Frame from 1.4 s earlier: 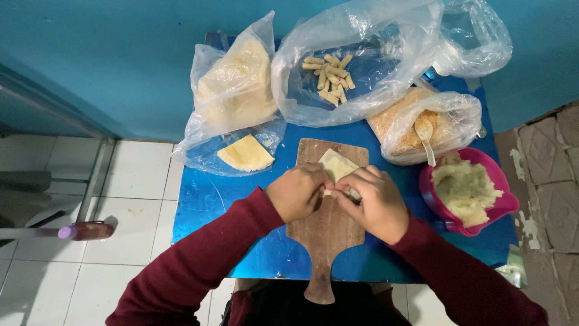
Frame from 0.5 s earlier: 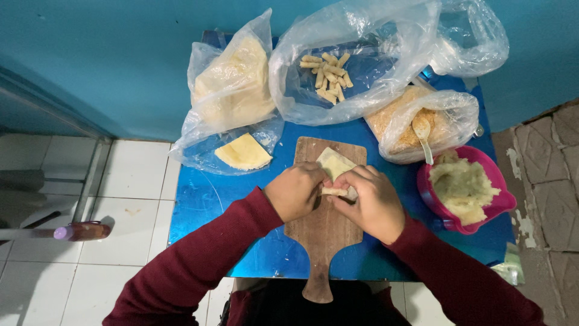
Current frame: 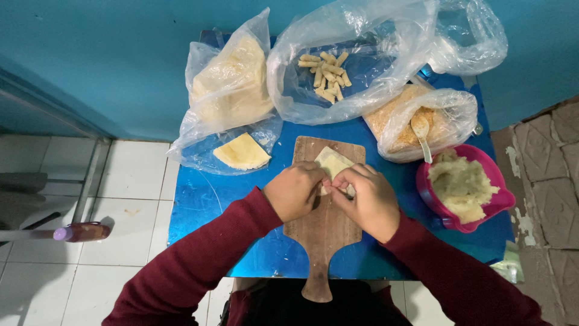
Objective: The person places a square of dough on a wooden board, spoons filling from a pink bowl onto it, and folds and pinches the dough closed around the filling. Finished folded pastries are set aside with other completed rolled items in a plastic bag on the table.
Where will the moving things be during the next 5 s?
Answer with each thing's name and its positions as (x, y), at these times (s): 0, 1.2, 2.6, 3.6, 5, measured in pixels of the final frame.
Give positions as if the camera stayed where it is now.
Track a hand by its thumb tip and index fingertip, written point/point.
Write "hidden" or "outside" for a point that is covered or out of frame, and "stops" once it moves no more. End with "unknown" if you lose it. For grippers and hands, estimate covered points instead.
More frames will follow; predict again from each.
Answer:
left hand: (315, 192)/(322, 183) (327, 198)/(333, 183) (324, 202)/(337, 191) (327, 192)/(329, 185) (332, 188)/(332, 183)
right hand: (332, 189)/(339, 185) (338, 186)/(338, 181) (335, 183)/(333, 177) (347, 202)/(351, 193) (351, 198)/(349, 188)

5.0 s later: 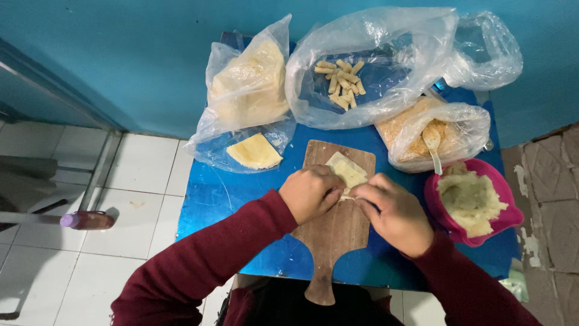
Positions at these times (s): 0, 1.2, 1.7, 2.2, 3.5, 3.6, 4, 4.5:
thin pastry wrapper: (346, 194) (345, 190) (348, 194) (342, 188) (341, 172) (339, 171) (351, 171) (367, 69)
left hand: (339, 193)/(339, 188) (340, 192)/(337, 188) (337, 193)/(338, 188) (333, 191)/(338, 182) (334, 193)/(335, 166) (333, 193)/(332, 167) (333, 194)/(328, 173) (335, 193)/(332, 182)
right hand: (358, 204)/(356, 194) (354, 203)/(350, 199) (363, 208)/(364, 205) (349, 195)/(351, 192) (351, 193)/(345, 176) (352, 192)/(344, 176) (353, 178)/(354, 170) (416, 116)/(420, 85)

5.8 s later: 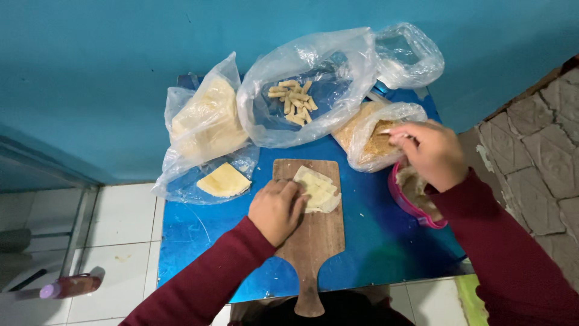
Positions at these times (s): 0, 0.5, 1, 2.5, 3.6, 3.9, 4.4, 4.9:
white plastic spoon: (387, 133) (397, 134) (398, 152) (386, 146) stops
thin pastry wrapper: (318, 191) (318, 191) (318, 191) (317, 195) (320, 209) (318, 209) (318, 211) (317, 205)
left hand: (305, 198)/(300, 191) (305, 205)/(290, 197) (309, 205)/(299, 198) (305, 207)/(299, 191) (309, 207)/(309, 191) (312, 216)/(315, 198) (312, 215)/(312, 208) (310, 209)/(307, 199)
right hand: (396, 138)/(392, 132) (419, 122)/(412, 124) (432, 142)/(421, 145) (332, 199)/(335, 192) (329, 213)/(329, 200) (328, 213)/(327, 201) (325, 226)/(323, 215) (324, 207)/(330, 203)

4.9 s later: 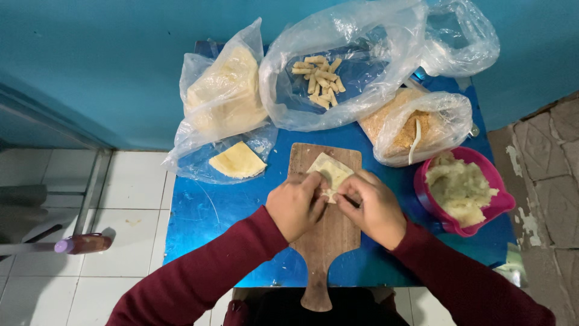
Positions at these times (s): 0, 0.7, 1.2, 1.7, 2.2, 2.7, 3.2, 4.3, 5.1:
white plastic spoon: (417, 140) (417, 140) (417, 140) (417, 140) (417, 140) (417, 140) (417, 140) (421, 127) (351, 171)
thin pastry wrapper: (331, 195) (328, 195) (329, 198) (327, 193) (325, 191) (325, 185) (337, 180) (345, 94) (345, 94)
left hand: (324, 199)/(321, 187) (319, 202)/(324, 195) (319, 203)/(325, 196) (317, 202)/(320, 194) (319, 200)/(321, 190) (313, 193)/(317, 181) (329, 201)/(337, 178) (313, 187)/(304, 174) (314, 184)/(306, 174)
right hand: (338, 198)/(345, 194) (335, 199)/(336, 196) (333, 202)/(338, 196) (333, 198)/(332, 194) (331, 197)/(331, 193) (341, 204)/(328, 184) (345, 187)/(343, 172) (436, 114)/(426, 114) (380, 171)/(369, 167)

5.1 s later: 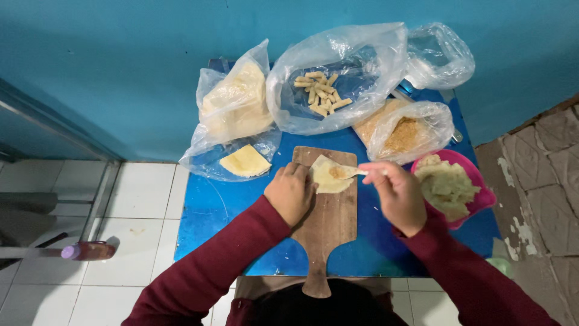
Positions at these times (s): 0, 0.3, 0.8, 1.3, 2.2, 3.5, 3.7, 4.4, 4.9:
white plastic spoon: (348, 172) (341, 189) (406, 141) (417, 145) stops
left hand: (314, 185)/(307, 176) (314, 183)/(309, 176) (315, 183)/(308, 176) (317, 183)/(310, 178) (329, 184)/(331, 171) (325, 186)/(324, 179) (321, 179)/(321, 177) (324, 183)/(321, 175) (319, 173)/(315, 169)
right hand: (374, 171)/(364, 168) (366, 214)/(346, 203) (422, 138)/(417, 134) (417, 147)/(417, 134) (346, 185)/(346, 167) (338, 181)/(340, 177) (335, 179)/(340, 177) (333, 183)/(335, 174) (330, 175)/(334, 171)

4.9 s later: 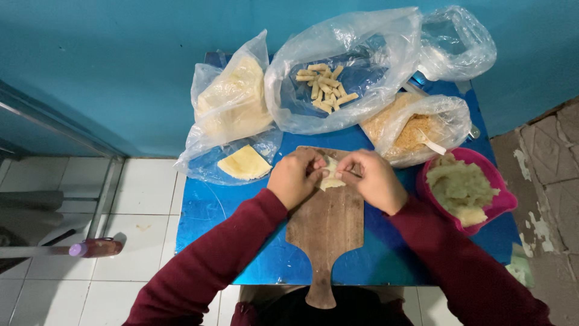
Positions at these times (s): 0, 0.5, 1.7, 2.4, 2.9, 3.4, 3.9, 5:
white plastic spoon: (431, 144) (431, 144) (431, 144) (431, 144) (437, 132) (441, 130) stops
pink bowl of pale paste: (464, 190) (464, 190) (464, 190) (464, 190) (464, 190) (464, 190) (458, 180) (447, 170)
thin pastry wrapper: (332, 170) (331, 168) (317, 160) (326, 104) hidden hidden hidden hidden
left hand: (323, 173)/(319, 168) (326, 175)/(326, 170) (324, 174)/(322, 151) (335, 110)/(329, 94) (313, 184)/(310, 159) (321, 167)/(316, 156) (378, 178)/(383, 158) outside
right hand: (335, 175)/(339, 170) (340, 174)/(339, 171) (347, 166)/(345, 149) (415, 155)/(426, 129) (444, 126)/(440, 118) (450, 246)/(530, 176) (425, 221)/(515, 174) outside

